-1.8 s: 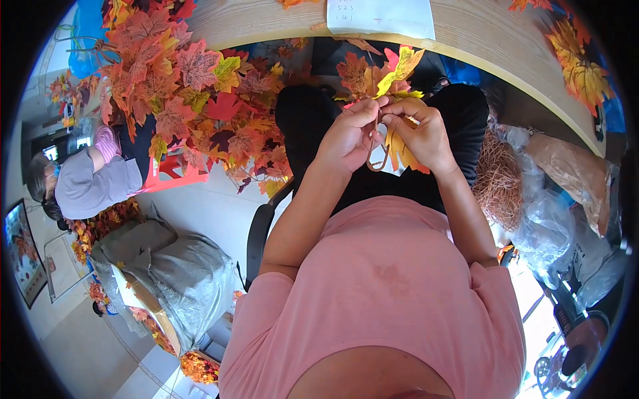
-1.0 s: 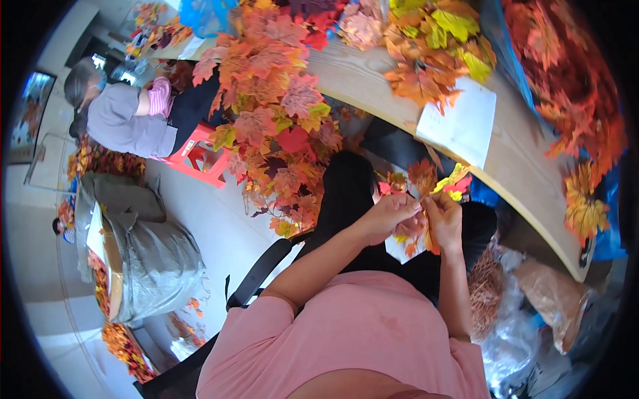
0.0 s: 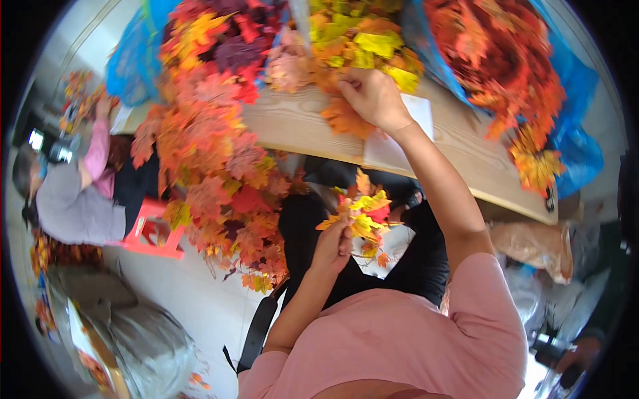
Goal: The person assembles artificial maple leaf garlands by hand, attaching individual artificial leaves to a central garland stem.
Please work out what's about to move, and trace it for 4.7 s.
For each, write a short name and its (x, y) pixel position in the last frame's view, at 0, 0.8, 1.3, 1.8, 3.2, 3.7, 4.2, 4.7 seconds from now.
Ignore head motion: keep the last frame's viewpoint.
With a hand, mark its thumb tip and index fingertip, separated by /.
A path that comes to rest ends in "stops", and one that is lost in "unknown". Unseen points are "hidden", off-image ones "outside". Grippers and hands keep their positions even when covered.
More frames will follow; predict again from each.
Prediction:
maple leaf garland with brown stem: (359, 217) (379, 211) (385, 216) stops
pink-red maple leaf: hidden hidden (543, 44) (549, 47) (481, 162) (525, 163) stops
left hand: (344, 217)/(351, 220) (359, 212)/(364, 215) (362, 211)/(366, 215) (360, 213)/(365, 217) (366, 217)/(371, 221) stops
right hand: (346, 84)/(347, 83) (525, 21)/(528, 1) (510, 45)/(511, 24) (551, 44)/(553, 34) (471, 143)/(473, 136) (535, 49)/(531, 21) (512, 36)/(509, 12) (505, 24)/(514, 16)

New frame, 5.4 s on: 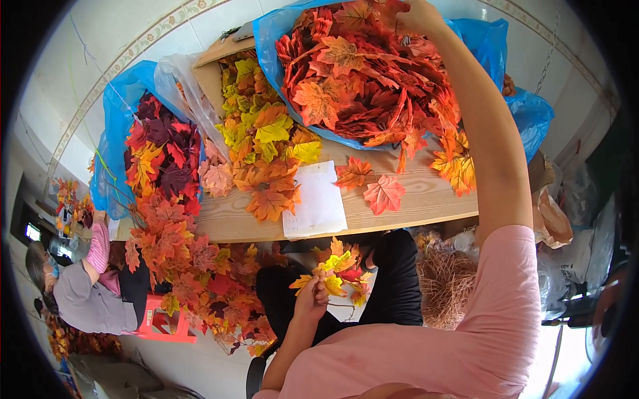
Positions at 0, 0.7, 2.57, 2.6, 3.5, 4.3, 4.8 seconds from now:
small bunch of red and orange leaves: (391, 12) (446, 114) (370, 175) stops
large bunch of red maple leaves: hidden hidden (456, 85) (456, 85) (460, 80) (475, 89) (472, 120)
right hand: (401, 15)/(408, 13) (496, 113)/(486, 104) (451, 87)/(457, 86) (450, 87)/(456, 86) (453, 69)/(462, 68) (492, 53)/(489, 53) (498, 84)/(487, 84)

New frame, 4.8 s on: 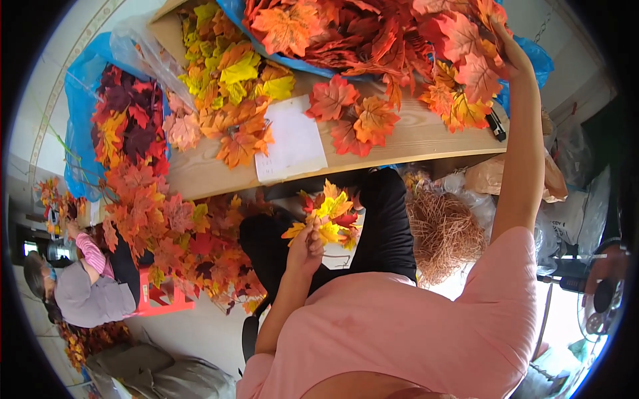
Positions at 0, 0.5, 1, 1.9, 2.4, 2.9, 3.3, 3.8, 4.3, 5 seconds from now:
maple leaf garland with brown stem: (329, 213) (327, 218) (327, 217) (329, 216) (332, 216) (331, 216) (326, 218) (327, 218) (314, 210) (311, 218)
large bunch of red maple leaves: (467, 48) (402, 123) (370, 101) (379, 126) stops
salmon-red maple leaf: hidden hidden hidden hidden (433, 40) (379, 23) (357, 75) (351, 65) (352, 111) (328, 253)
right hand: (495, 22)/(482, 21) (427, 96)/(421, 94) (383, 72)/(385, 76) (417, 90)/(423, 92) (450, 57)/(454, 51) (418, 34)/(413, 25) (389, 60)/(382, 54) (381, 53)/(372, 40) (403, 83)/(395, 71) (329, 232)/(327, 226)

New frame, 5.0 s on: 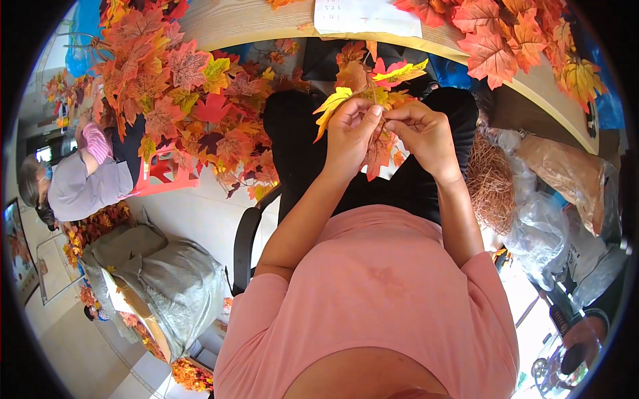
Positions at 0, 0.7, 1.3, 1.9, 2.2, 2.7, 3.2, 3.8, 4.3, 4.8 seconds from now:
maple leaf garland with brown stem: (371, 98) (374, 103) (388, 99) (367, 124) (360, 111) (350, 108) (336, 100) (354, 92) (365, 97) (364, 101)
salmon-red maple leaf: (379, 152) (373, 160) (394, 133) hidden hidden hidden hidden hidden hidden hidden
purple maple leaf: hidden hidden hidden hidden hidden outside hidden (369, 93) hidden hidden
left hand: (378, 108)/(378, 111) (383, 117)/(380, 119) (375, 120)/(373, 115) (358, 106)/(367, 102) (355, 102)/(364, 97) (343, 97)/(357, 94) (331, 91)/(343, 88) (349, 83)/(359, 85) (354, 96)/(366, 95) (354, 98)/(366, 97)
right hand: (390, 124)/(389, 116) (389, 130)/(386, 123) (407, 97)/(409, 96) (361, 46)/(354, 38) outside outside unknown

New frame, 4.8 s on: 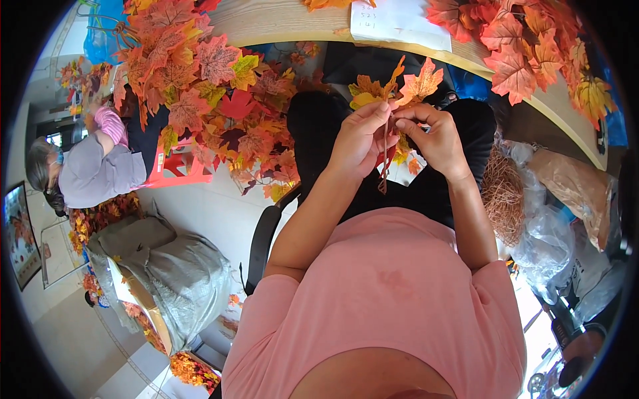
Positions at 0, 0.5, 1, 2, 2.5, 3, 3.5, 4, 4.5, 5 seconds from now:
maple leaf garland with brown stem: (392, 108) (393, 109) (395, 116) (378, 116) (369, 112) (380, 102) (384, 106) (384, 106) (387, 108) (400, 105)
purple maple leaf: hidden hidden (389, 154) (389, 87) (358, 66) (405, 71) (408, 95) (414, 98) (389, 114) (403, 72)
orange maple leaf: hidden hidden outside outside outside (406, 146) (405, 153) (405, 152) (422, 113) hidden
left hand: (383, 104)/(394, 104) (389, 109)/(397, 108) (389, 118)/(397, 113) (372, 116)/(381, 116) (356, 109)/(365, 106) (373, 103)/(382, 100) (380, 110)/(391, 107) (384, 115)/(395, 112) (373, 125)/(377, 117) (370, 119)/(382, 118)
right hand: (402, 123)/(399, 118) (401, 123)/(398, 120) (397, 120)/(394, 122) outside outside (403, 129)/(400, 123) (398, 127)/(393, 121) (393, 125)/(390, 122) (383, 124)/(379, 125) (407, 120)/(403, 111)

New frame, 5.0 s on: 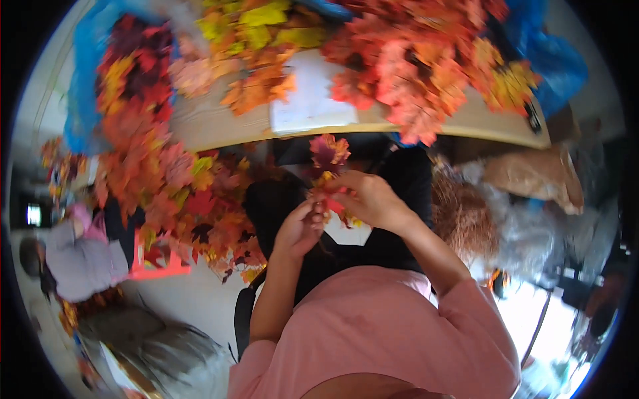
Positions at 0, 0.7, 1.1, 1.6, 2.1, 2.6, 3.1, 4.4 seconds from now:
maple leaf garland with brown stem: (332, 182) (311, 190) (312, 192) (301, 189) (311, 187) (314, 188) (321, 186) (323, 184)
purple maple leaf: (327, 152) (306, 156) (303, 153) (289, 151) (316, 149) (324, 152) (327, 148) hidden
yellow-green maple leaf: hidden (262, 31) (256, 27) (324, 205) (334, 209) (331, 213) (311, 153) (333, 168)
left hand: (310, 199)/(321, 195) (303, 196)/(312, 191) (302, 186)/(309, 184) (312, 183)/(318, 183) (323, 189)/(326, 188) (327, 195)/(330, 194) (327, 211)/(335, 211) (310, 187)/(317, 181)
right hand: (336, 194)/(332, 187) (244, 7)/(245, 3) outside (338, 199)/(337, 196) (337, 200)/(336, 194) (337, 197)/(338, 195) (334, 167)/(335, 164) (447, 6)/outside

